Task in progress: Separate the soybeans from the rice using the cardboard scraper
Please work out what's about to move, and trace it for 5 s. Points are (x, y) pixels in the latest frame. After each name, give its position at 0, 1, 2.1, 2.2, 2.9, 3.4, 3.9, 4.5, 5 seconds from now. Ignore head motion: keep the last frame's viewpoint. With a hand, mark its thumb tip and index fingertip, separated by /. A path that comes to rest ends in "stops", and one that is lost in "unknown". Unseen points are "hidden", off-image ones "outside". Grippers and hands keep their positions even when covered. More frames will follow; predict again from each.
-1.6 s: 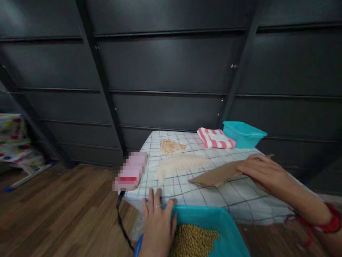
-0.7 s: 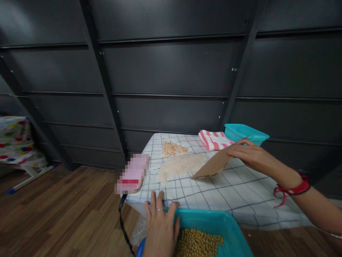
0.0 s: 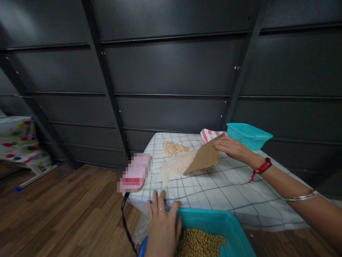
brown cardboard scraper: (205, 156) (214, 163) (175, 158) (175, 158) (173, 156) (182, 134) (179, 135) (175, 136) (178, 142)
pile of yellow soybeans: (174, 148) (174, 148) (174, 148) (174, 148) (174, 148) (174, 148) (174, 148) (169, 148) (169, 157)
right hand: (221, 147)/(212, 150) (238, 159)/(224, 162) (185, 148)/(181, 152) (186, 148)/(182, 153) (184, 143)/(178, 148) (194, 134)/(191, 131) unknown

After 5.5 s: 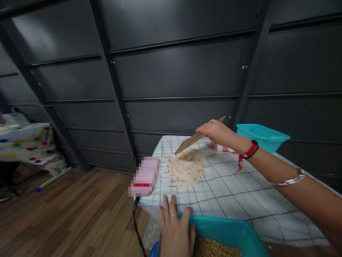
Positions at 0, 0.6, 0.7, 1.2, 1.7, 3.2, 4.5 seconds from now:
brown cardboard scraper: (194, 138) (181, 148) (182, 150) (174, 146) (172, 152) (182, 158) (196, 163)
pile of white rice: (188, 170) (188, 170) (188, 170) (188, 170) (188, 170) (191, 173) (176, 170)
pile of yellow soybeans: (187, 163) (184, 160) (185, 162) (184, 161) (183, 162) (194, 168) (173, 174)
left hand: (188, 222)/(189, 212) (185, 223)/(187, 212) (186, 223)/(187, 213) (186, 224)/(187, 212) (187, 224)/(188, 212) (183, 225)/(187, 207) (182, 224)/(183, 204)
right hand: (203, 133)/(197, 136) (185, 145)/(183, 142) (190, 140)/(185, 141) (184, 140)/(177, 145) (186, 142)/(177, 146) (194, 148)/(185, 153) (212, 152)/(201, 157)

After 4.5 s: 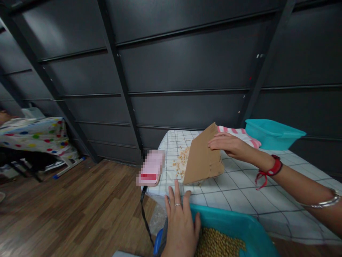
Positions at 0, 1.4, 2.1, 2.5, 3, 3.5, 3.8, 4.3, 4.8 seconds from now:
brown cardboard scraper: (203, 156) (180, 151) (178, 141) (193, 138) (194, 136) (198, 133) (196, 140) (197, 136) (201, 145)
pile of white rice: (183, 163) (196, 165) stops
pile of yellow soybeans: (181, 166) (193, 155) (193, 155) (194, 156) (199, 153) (199, 153) (198, 153) (199, 155) (199, 158)
left hand: (189, 213)/(189, 195) (194, 211)/(185, 191) (191, 212)/(184, 191) (187, 214)/(183, 191) (189, 211)/(184, 189) (189, 209)/(185, 189) (189, 209)/(185, 189) (191, 208)/(186, 189) (195, 208)/(186, 189)
right hand: (220, 145)/(209, 151) (194, 141)/(184, 144) (184, 139)/(180, 133) (199, 134)/(195, 129) (197, 136)/(195, 130) (198, 137)/(196, 131) (201, 139)/(199, 136) (198, 138)/(196, 132) (211, 141)/(204, 143)

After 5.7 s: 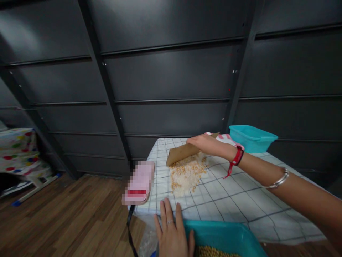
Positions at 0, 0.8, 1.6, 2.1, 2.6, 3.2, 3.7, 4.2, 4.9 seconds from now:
brown cardboard scraper: (188, 151) (206, 180) (200, 156) (177, 160) (175, 159) (190, 158) (198, 154) (214, 166) (236, 170)
pile of white rice: (187, 174) (183, 177) (183, 177) (183, 177) (186, 175) (175, 172) (185, 174) (189, 171) (189, 171)
pile of yellow soybeans: (188, 169) (189, 172) (189, 172) (189, 172) (188, 172) (184, 189) (192, 173) (198, 182) (201, 179)
right hand: (194, 146)/(189, 146) (226, 184)/(213, 184) (214, 156)/(202, 159) (190, 149)/(181, 154) (187, 145)/(178, 151) (199, 147)/(193, 152) (212, 152)/(205, 154) (240, 169)/(226, 169) (256, 174)/(244, 175)

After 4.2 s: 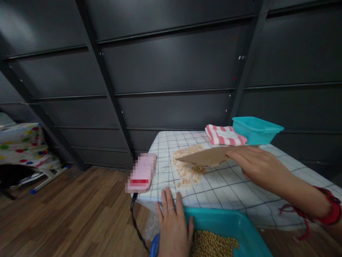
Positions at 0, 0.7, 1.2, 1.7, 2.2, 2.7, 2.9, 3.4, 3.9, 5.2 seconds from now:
brown cardboard scraper: (214, 155) (237, 160) (243, 157) (240, 159) (244, 158) (250, 166) (252, 171) (252, 172) (251, 173) (261, 174)
pile of yellow soybeans: (196, 170) (200, 169) (203, 167) (202, 166) (203, 167) (203, 169) (203, 171) (205, 173) (205, 174) (208, 183)
right hand: (241, 157)/(226, 158) (257, 163)/(245, 164) (261, 162)/(243, 158) (253, 162)/(238, 159) (262, 161)/(243, 158) (274, 172)/(249, 165) (278, 176)/(252, 171) (277, 176)/(252, 172) (276, 178)/(250, 174) (291, 180)/(260, 178)

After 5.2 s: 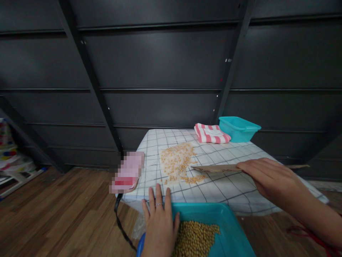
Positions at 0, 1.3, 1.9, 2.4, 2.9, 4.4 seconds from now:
brown cardboard scraper: (235, 168) (241, 180) (242, 178) (240, 187) (241, 208) (227, 181)
pile of yellow soybeans: (190, 178) (197, 186) (202, 192) (202, 191) hidden hidden
right hand: (258, 172)/(234, 171) (261, 182)/(241, 183) (266, 182)/(246, 183) (255, 193)/(237, 194) (279, 225)/(246, 213) (236, 182)/(230, 190)

